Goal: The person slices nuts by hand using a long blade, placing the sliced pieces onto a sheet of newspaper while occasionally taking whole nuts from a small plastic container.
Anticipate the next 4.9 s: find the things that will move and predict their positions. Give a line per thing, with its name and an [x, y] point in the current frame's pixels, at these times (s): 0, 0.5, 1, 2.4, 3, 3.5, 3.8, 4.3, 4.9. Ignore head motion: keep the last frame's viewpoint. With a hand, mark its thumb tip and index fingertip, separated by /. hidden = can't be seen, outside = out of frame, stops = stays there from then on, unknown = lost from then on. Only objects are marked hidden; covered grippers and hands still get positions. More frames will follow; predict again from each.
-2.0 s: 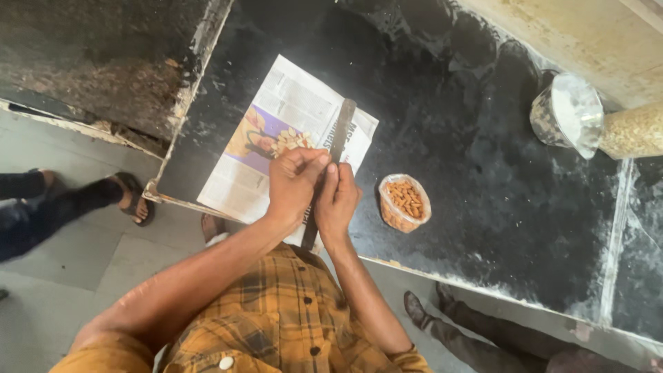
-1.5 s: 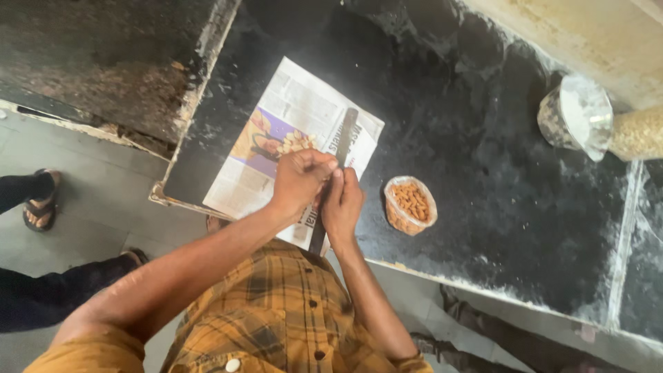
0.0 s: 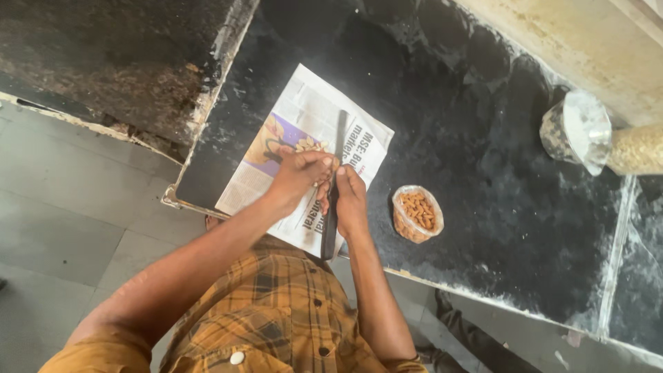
long knife with black handle: [336, 182] [335, 190] [340, 182] [354, 184] [361, 180] [359, 180] [383, 200] [422, 274] [439, 276]
left hand: [331, 164]/[338, 170] [335, 168]/[337, 175] [338, 168]/[341, 170] [335, 174]/[342, 171] [338, 171]/[345, 169] [356, 135]/[340, 158] [318, 131]/[324, 141] [405, 196]/[410, 195] [397, 197]/[397, 195]
right hand: [343, 169]/[329, 181] [341, 174]/[328, 183] [344, 173]/[335, 184] [338, 179]/[344, 172] [346, 176]/[346, 176] [350, 170]/[352, 168] [367, 193]/[367, 193] [425, 262]/[415, 259] [440, 264]/[429, 260]

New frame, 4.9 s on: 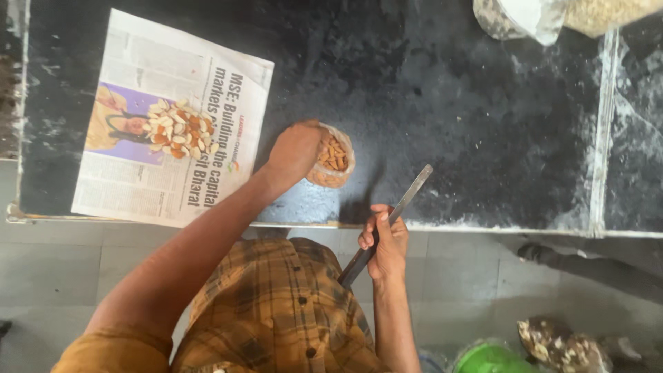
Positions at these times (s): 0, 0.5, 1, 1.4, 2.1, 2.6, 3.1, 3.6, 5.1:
long knife with black handle: [386, 225] [369, 208] [299, 191] [211, 166] [173, 150] [166, 150] [176, 147] [187, 150] [217, 143]
almond: hidden [307, 150] [253, 156] [206, 145] [165, 135] [161, 137] [174, 131] [179, 133] hidden
left hand: [322, 146]/[324, 143] [307, 152]/[300, 150] [242, 160]/[254, 154] [192, 145]/[206, 141] [149, 134]/[175, 135] [147, 134]/[161, 132] [164, 131]/[178, 129] [172, 134]/[182, 138] [171, 119]/[173, 117]
right hand: [384, 211]/[375, 209] [368, 196]/[358, 196] [302, 173]/[290, 183] [206, 160]/[211, 176] [166, 149]/[171, 161] [156, 146]/[166, 162] [168, 140]/[173, 156] [178, 139]/[186, 159] [197, 124]/[206, 133]

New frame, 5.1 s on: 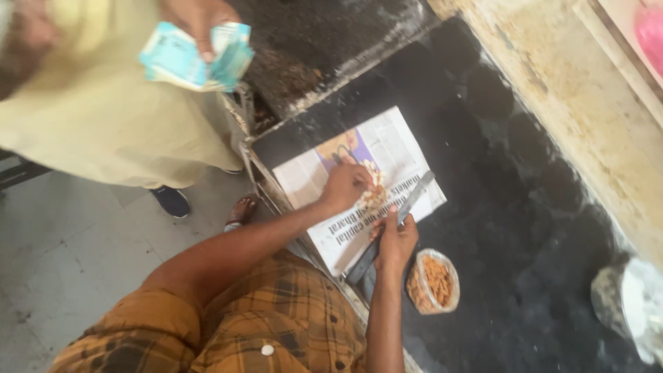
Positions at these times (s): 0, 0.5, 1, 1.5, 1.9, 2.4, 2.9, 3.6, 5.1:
long knife with black handle: [392, 224] [418, 283] [478, 335] [469, 337] [464, 325] [455, 323] [441, 306] [308, 256] [325, 246]
almond: hidden hidden hidden hidden hidden hidden hidden [279, 205] [291, 220]
left hand: [366, 185]/[369, 185] [371, 182]/[374, 179] [422, 255]/[433, 255] [421, 248]/[422, 248] [429, 246]/[431, 248] [420, 253]/[421, 251] [429, 267]/[432, 260] [264, 211]/[265, 206] [283, 224]/[283, 220]
right hand: [392, 205]/[389, 212] [421, 266]/[415, 265] [485, 321]/[475, 324] [478, 322]/[468, 326] [471, 310]/[462, 314] [462, 309]/[454, 312] [444, 286]/[440, 285] [306, 228]/[283, 222] [315, 219]/[307, 218]

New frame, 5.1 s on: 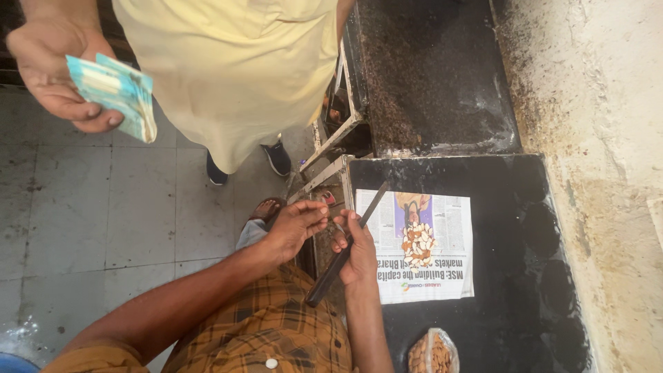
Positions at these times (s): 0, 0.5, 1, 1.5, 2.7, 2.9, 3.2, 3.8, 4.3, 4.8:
long knife with black handle: [349, 241] [344, 238] [344, 235] [347, 216] [356, 199] [358, 198] [360, 197] [360, 202] [365, 198] [361, 213]
almond: [329, 211] [332, 208] [332, 208] [349, 188] [365, 192] [367, 189] [366, 190] [369, 196] [372, 199] [362, 205]
left hand: [322, 210]/[323, 208] [324, 204]/[325, 203] [328, 208]/[331, 207] [346, 185]/[349, 186] [364, 187]/[364, 195] [365, 185]/[365, 196] [365, 184]/[365, 196] [366, 190]/[365, 199] [371, 196]/[368, 203] [361, 198]/[365, 201]
right hand: [355, 214]/[346, 213] [340, 212]/[339, 210] [339, 210]/[338, 212] [358, 193]/[353, 195] [364, 191]/[352, 194] [365, 192]/[351, 195] [366, 190]/[353, 194] [367, 198]/[354, 198] [369, 195]/[355, 199] [361, 201]/[358, 206]

